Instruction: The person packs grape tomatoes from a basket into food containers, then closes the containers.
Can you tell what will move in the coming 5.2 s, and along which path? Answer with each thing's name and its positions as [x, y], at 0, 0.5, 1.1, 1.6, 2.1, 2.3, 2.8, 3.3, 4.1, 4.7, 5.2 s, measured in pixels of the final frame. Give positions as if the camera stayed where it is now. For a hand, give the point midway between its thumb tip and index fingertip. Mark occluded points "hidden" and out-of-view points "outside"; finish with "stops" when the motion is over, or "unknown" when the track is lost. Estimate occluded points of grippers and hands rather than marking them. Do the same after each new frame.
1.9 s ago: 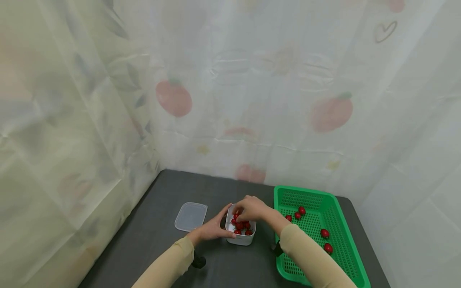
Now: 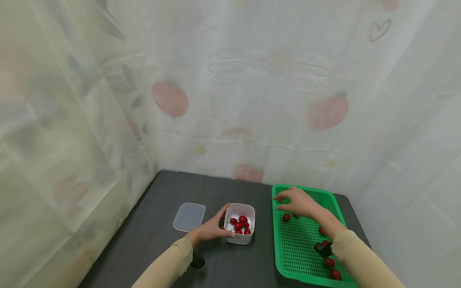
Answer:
red grape tomato: [329, 262] [329, 262] [329, 262] [329, 262] [329, 262] [329, 262] [328, 264] [326, 263] [305, 227] [283, 211] [264, 207]
right hand: [271, 206] [291, 212] [309, 238] [317, 253] [322, 260] [327, 260] [329, 260] [328, 262] [298, 230] [278, 213] [258, 210]

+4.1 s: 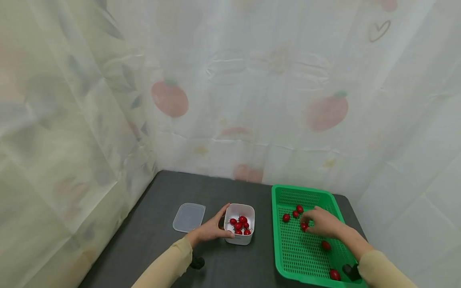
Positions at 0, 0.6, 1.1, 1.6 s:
red grape tomato: [305, 227] [282, 212] [264, 207] hidden
right hand: [298, 230] [277, 214] [258, 210] unknown

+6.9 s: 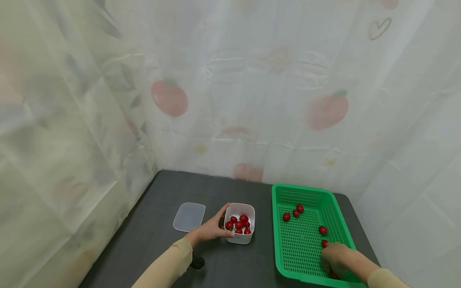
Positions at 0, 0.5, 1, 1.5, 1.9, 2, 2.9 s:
red grape tomato: [334, 274] [329, 270] [324, 266] [305, 232] [292, 220] [286, 215] [260, 207]

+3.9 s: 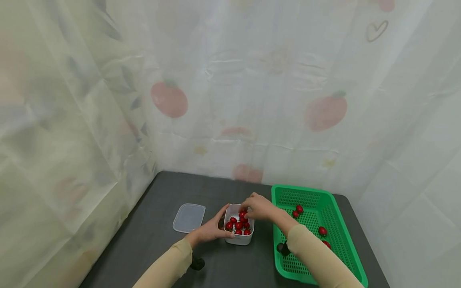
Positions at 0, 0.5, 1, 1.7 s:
red grape tomato: [243, 214] [242, 219] [242, 222] [242, 228]

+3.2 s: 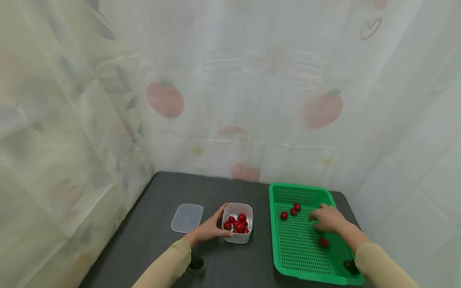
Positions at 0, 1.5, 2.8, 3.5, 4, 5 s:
red grape tomato: [323, 242] [322, 243] hidden [291, 219] [270, 211] [241, 208]
right hand: [307, 226] [321, 241] unknown

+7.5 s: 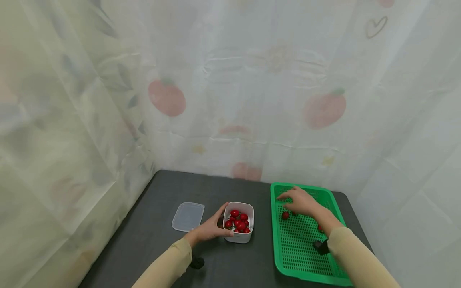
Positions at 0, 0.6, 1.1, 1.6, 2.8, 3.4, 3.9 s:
red grape tomato: [285, 215] [285, 215] [285, 215] [286, 216] [291, 226] [289, 216] [283, 206]

